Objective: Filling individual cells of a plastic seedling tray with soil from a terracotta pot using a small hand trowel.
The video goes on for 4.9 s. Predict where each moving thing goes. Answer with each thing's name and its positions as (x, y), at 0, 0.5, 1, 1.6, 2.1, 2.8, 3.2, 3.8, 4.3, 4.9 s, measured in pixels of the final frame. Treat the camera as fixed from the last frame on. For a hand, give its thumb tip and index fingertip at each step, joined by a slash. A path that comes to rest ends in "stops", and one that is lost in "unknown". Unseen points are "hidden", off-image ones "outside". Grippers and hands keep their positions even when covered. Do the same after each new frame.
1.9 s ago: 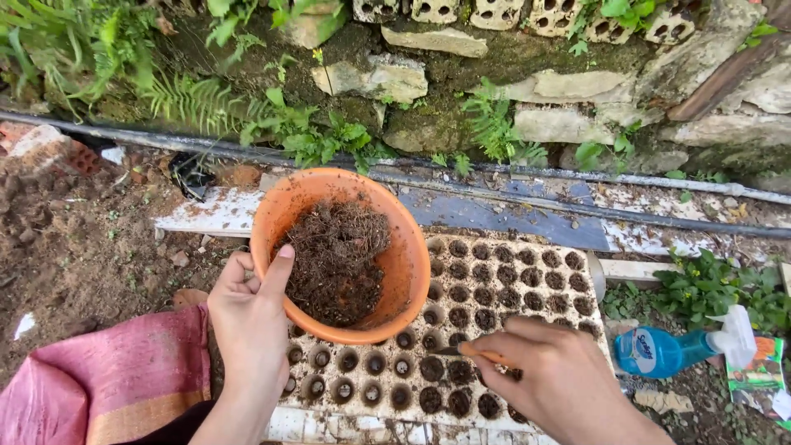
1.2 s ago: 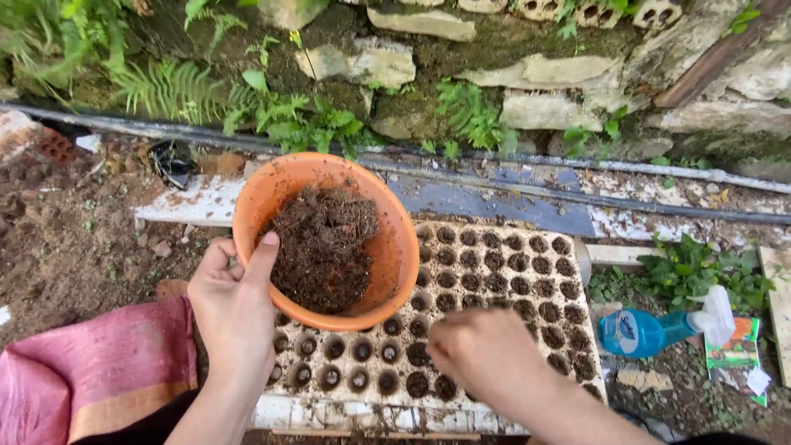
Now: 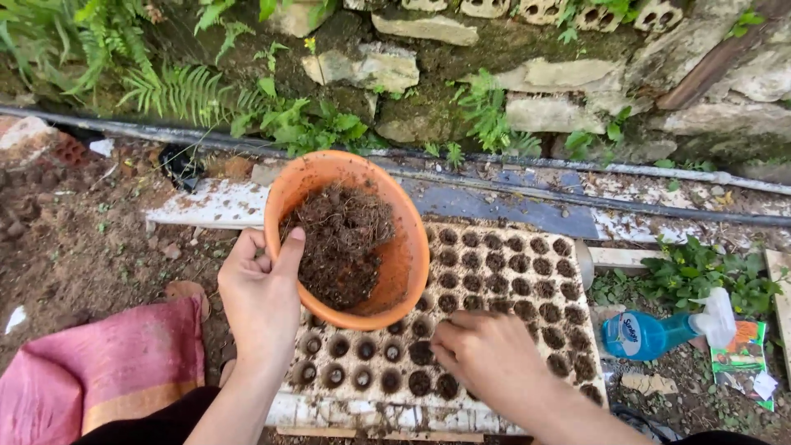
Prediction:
orange terracotta pot of soil: (347, 240) (356, 242) (372, 244) (377, 250) (377, 247) (383, 250) (357, 248) (321, 234) stops
small wooden-handled trowel: (453, 324) (482, 283) (434, 258) (420, 266) (411, 281) (420, 296) (466, 290) (478, 316) (493, 292) (451, 323)
left hand: (293, 234)/(288, 261) (297, 237)/(296, 259) (322, 238)/(315, 265) (340, 240)/(335, 260) (333, 232)/(334, 252) (333, 236)/(327, 263) (295, 239)/(292, 256) (253, 238)/(245, 260) stops
right hand: (447, 340)/(450, 345) (501, 289)/(513, 273) (454, 277)/(447, 257) (435, 266)/(428, 262) (424, 278)/(416, 277) (431, 290)/(436, 294) (486, 281)/(479, 286) (485, 312)/(491, 326) (512, 297)/(512, 282) (458, 325)/(457, 315)

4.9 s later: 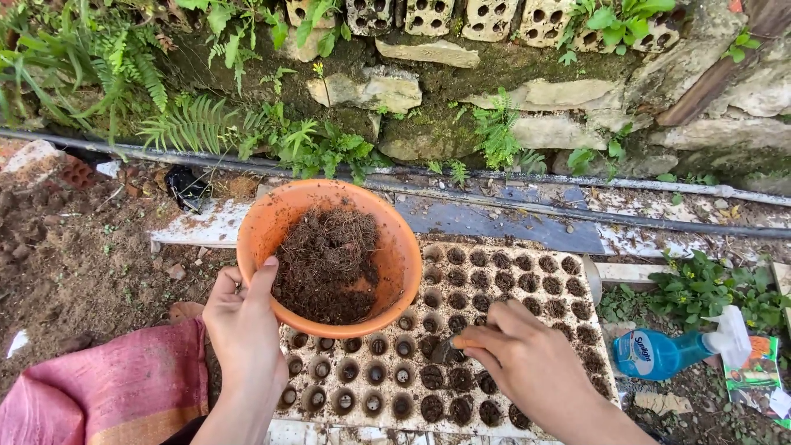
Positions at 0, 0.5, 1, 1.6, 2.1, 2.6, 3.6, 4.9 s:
orange terracotta pot of soil: (330, 258) (332, 259) (331, 257) (330, 258) (329, 255) (329, 259) (335, 262) (392, 332)
small wooden-handled trowel: (459, 344) (444, 340) (465, 334) (456, 335) (467, 335) (455, 341) (450, 348) outside
right hand: (466, 346)/(464, 335) (459, 342)/(457, 337) (475, 338)/(472, 333) (473, 335)/(465, 330) (485, 340)/(476, 335) (466, 342)/(466, 344) (462, 354)/(460, 351) outside

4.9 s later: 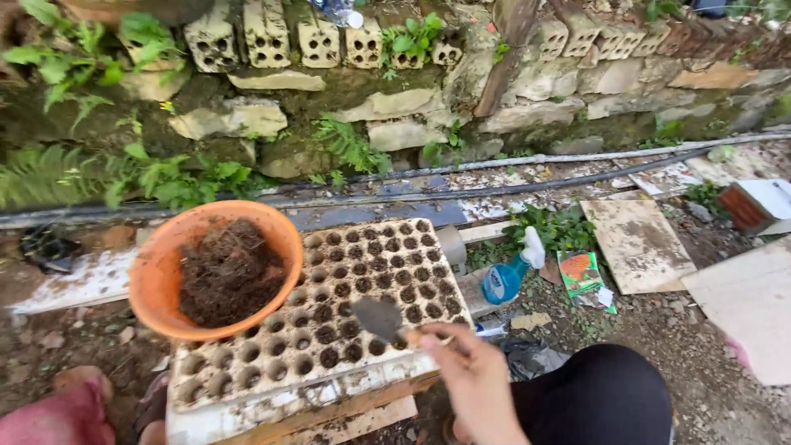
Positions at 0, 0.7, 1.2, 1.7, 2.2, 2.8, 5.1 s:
orange terracotta pot of soil: (216, 269) (216, 269) (216, 269) (251, 252) (251, 244) (258, 259) (259, 275)
small wooden-handled trowel: (412, 335) (478, 264) (361, 243) (315, 260) (316, 280) (311, 294) (355, 296)
right hand: (426, 344)/(421, 329) (512, 329)/(504, 317) (384, 268)/(378, 262) (332, 267)/(319, 259) (322, 276)/(324, 277) (320, 284)/(317, 292) (368, 292)/(360, 296)

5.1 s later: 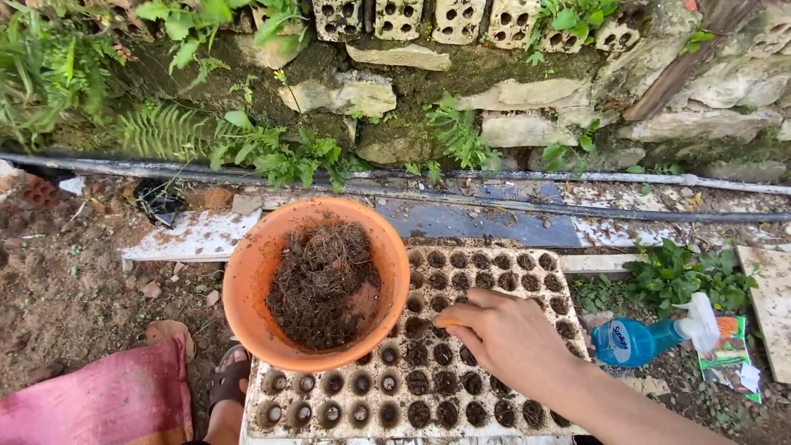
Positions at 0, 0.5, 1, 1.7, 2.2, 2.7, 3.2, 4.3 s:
orange terracotta pot of soil: (316, 283) (316, 283) (316, 283) (319, 285) (337, 283) (349, 277) (349, 281) (298, 281)
small wooden-handled trowel: (440, 323) (435, 324) (456, 317) (346, 322) (395, 289) (376, 327) (406, 330) (464, 286)
right hand: (460, 323)/(445, 322) (454, 325)/(444, 321) (461, 309)/(460, 307) (368, 330)/(351, 321) (404, 292)/(398, 288) (395, 331)/(389, 331) (439, 317)/(423, 333) (475, 284)/(468, 284)

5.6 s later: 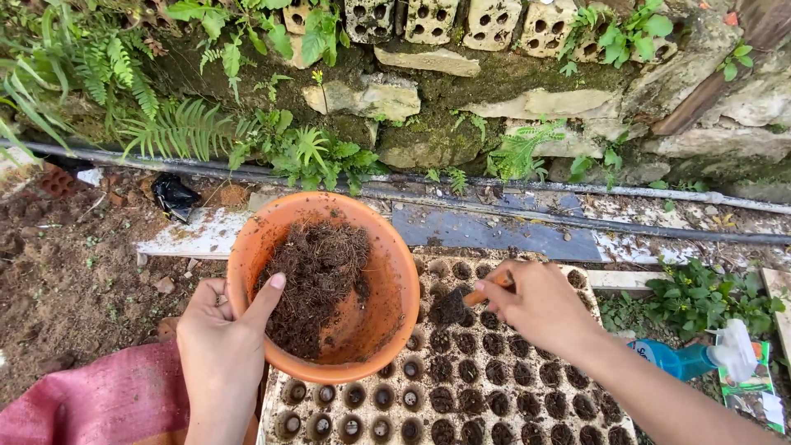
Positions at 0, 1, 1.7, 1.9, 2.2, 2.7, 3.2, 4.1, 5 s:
orange terracotta pot of soil: (323, 287) (319, 284) (322, 285) (321, 284) (320, 283) (321, 286) (321, 283) (370, 293) (370, 290)
small wooden-handled trowel: (473, 297) (453, 304) (468, 297) (460, 300) (467, 295) (470, 301) (465, 297) (404, 291) (403, 314)
left hand: (272, 280)/(251, 302) (267, 279)/(246, 303) (269, 280)/(248, 302) (271, 278)/(249, 300) (270, 276)/(250, 299) (272, 278)/(250, 300) (272, 279)/(250, 301) (321, 286)/(308, 304) (316, 277)/(306, 293)
right hand: (485, 287)/(482, 298) (476, 315)/(450, 303) (482, 301)/(469, 298) (473, 305)/(467, 298) (488, 294)/(473, 292) (481, 289)/(471, 296) (479, 295)/(477, 302) (423, 307)/(426, 300) (437, 328)/(412, 314)

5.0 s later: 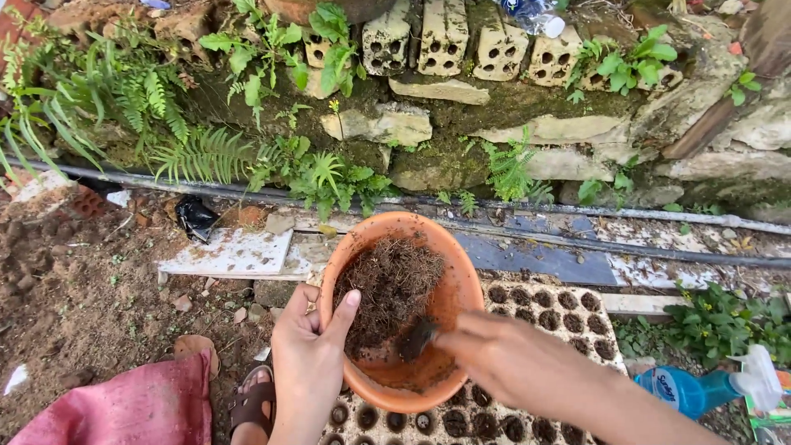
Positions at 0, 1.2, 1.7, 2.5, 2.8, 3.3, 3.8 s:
orange terracotta pot of soil: (402, 311) (412, 312) (397, 312) (375, 305) (378, 304) (375, 298) (377, 296)
small wooden-handled trowel: (433, 336) (415, 354) (481, 348) (480, 414) (486, 400) (464, 410) (460, 393)
left hand: (349, 298)/(339, 314) (352, 302)/(354, 322) (334, 297)/(331, 324) (303, 300)/(304, 328) (309, 296)/(307, 327) (304, 294)/(306, 316) (305, 298)/(309, 316)
right hand: (466, 351)/(441, 337) (443, 360)/(420, 356) (519, 341)/(490, 345) (497, 406)/(487, 412) (499, 392)/(497, 410) (470, 408)/(472, 419) (479, 401)/(466, 395)

